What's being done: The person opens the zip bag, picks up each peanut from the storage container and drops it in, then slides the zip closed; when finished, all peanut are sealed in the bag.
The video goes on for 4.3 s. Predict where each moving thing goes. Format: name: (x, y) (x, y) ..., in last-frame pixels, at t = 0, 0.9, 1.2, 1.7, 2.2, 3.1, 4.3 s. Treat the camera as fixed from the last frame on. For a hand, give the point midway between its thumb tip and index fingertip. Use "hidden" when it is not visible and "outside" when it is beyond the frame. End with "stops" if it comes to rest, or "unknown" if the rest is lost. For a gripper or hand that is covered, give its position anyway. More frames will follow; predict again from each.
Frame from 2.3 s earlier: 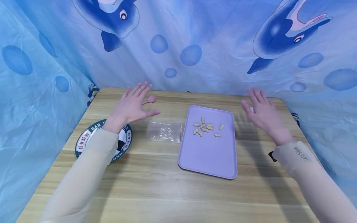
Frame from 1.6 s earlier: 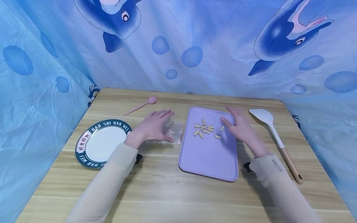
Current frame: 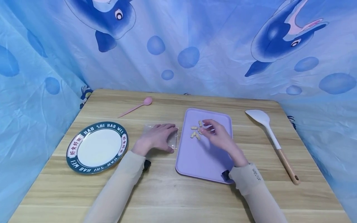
clear plastic zip bag: (161, 136) (161, 137) (168, 136) (178, 136) (181, 138) (182, 139) (178, 140)
left hand: (172, 141) (173, 139) (177, 138) (185, 138) (190, 137) (191, 140) (186, 138)
right hand: (200, 127) (196, 129) (195, 130) (193, 133) (190, 135) (190, 137) (188, 142)

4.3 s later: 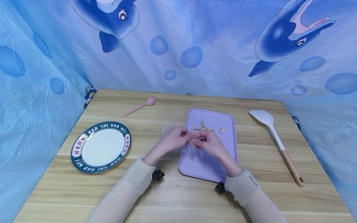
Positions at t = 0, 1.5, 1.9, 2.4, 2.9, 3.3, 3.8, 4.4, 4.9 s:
left hand: (189, 139) (184, 145) (182, 144) (176, 143) (174, 144) (172, 142) (173, 143) (183, 139) (188, 144)

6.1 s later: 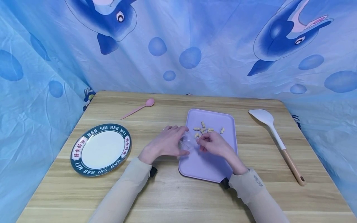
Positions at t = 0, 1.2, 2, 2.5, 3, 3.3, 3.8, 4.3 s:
peanut in shell: (223, 131) (223, 131) (223, 130) (209, 128) (193, 134) (190, 136) hidden hidden
right hand: (195, 144) (220, 129) (220, 131) (205, 130) (189, 136) (186, 138) (187, 138) (195, 134)

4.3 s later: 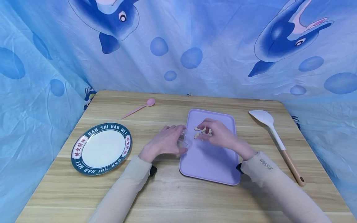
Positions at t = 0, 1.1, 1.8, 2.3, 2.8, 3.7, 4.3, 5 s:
peanut in shell: (218, 139) (218, 139) (217, 138) (203, 131) (193, 132) hidden hidden hidden
right hand: (196, 134) (215, 141) (215, 139) (200, 134) (189, 136) (188, 136) (200, 127) (211, 127)

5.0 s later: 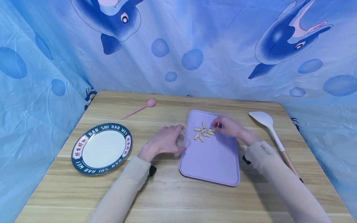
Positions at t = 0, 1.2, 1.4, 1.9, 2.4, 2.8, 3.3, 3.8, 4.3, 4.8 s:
peanut in shell: (211, 130) (211, 130) (212, 128) (204, 126) (191, 135) (188, 139) hidden hidden hidden hidden
right hand: (211, 128) (211, 130) (211, 128) (202, 127) (190, 135) (187, 138) (188, 138) (192, 136) (205, 128) (210, 132)

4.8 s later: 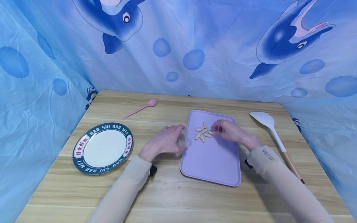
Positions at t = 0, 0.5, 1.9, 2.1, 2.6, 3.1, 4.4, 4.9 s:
peanut in shell: (211, 133) (212, 133) (201, 131) (197, 132) (190, 137) hidden hidden hidden
right hand: (211, 132) (211, 135) (200, 132) (195, 134) (189, 138) (187, 139) (203, 126) (204, 122)

